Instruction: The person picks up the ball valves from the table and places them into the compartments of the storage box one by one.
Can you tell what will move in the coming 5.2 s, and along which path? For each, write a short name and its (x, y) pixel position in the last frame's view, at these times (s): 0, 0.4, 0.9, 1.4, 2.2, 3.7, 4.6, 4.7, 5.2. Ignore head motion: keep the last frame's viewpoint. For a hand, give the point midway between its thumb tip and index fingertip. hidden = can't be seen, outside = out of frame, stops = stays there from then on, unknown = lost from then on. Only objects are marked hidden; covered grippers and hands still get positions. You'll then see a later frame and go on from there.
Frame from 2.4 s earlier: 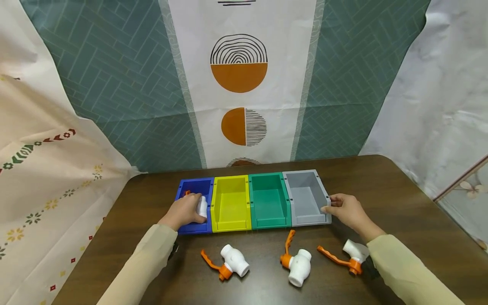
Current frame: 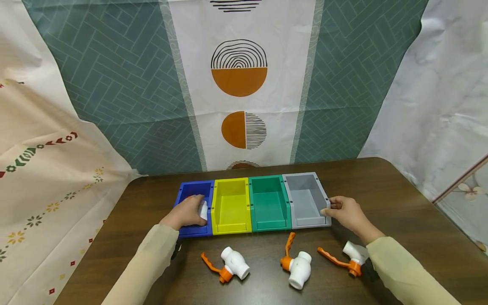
left hand: (203, 210) (203, 209) (201, 202) (197, 207) (196, 214) (195, 228) (204, 234) (205, 234) (212, 238)

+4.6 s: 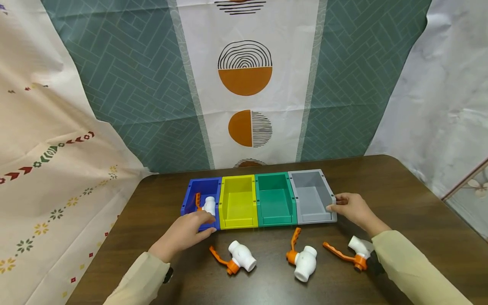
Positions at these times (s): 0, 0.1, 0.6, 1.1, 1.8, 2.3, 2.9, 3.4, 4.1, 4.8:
left hand: (212, 228) (213, 228) (219, 232) (222, 235) (231, 245) (239, 252) (242, 254) (243, 256) stops

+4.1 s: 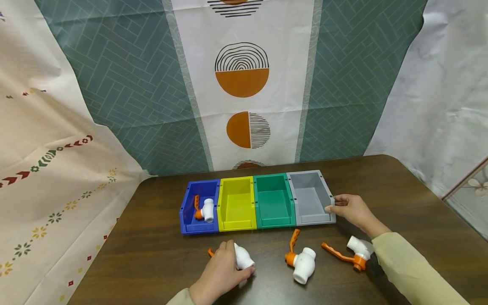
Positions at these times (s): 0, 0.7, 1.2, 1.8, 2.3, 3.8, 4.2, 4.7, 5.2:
white ball valve with orange handle: (239, 258) (240, 259) (240, 261) (240, 262) (241, 264) (243, 257) (241, 251) (239, 243) (238, 237)
left hand: (242, 260) (242, 262) (241, 265) (241, 266) (242, 267) (244, 261) (242, 253) (241, 245) (241, 239)

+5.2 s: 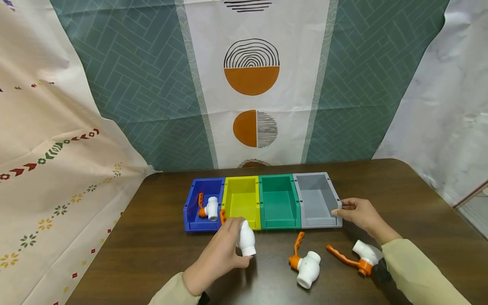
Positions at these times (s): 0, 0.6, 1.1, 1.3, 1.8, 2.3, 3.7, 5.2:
white ball valve with orange handle: (243, 238) (242, 231) (239, 225) (240, 223) (238, 216) (238, 213) (243, 205) (247, 203)
left hand: (245, 240) (243, 234) (241, 227) (241, 225) (240, 219) (240, 216) (244, 206) (248, 204)

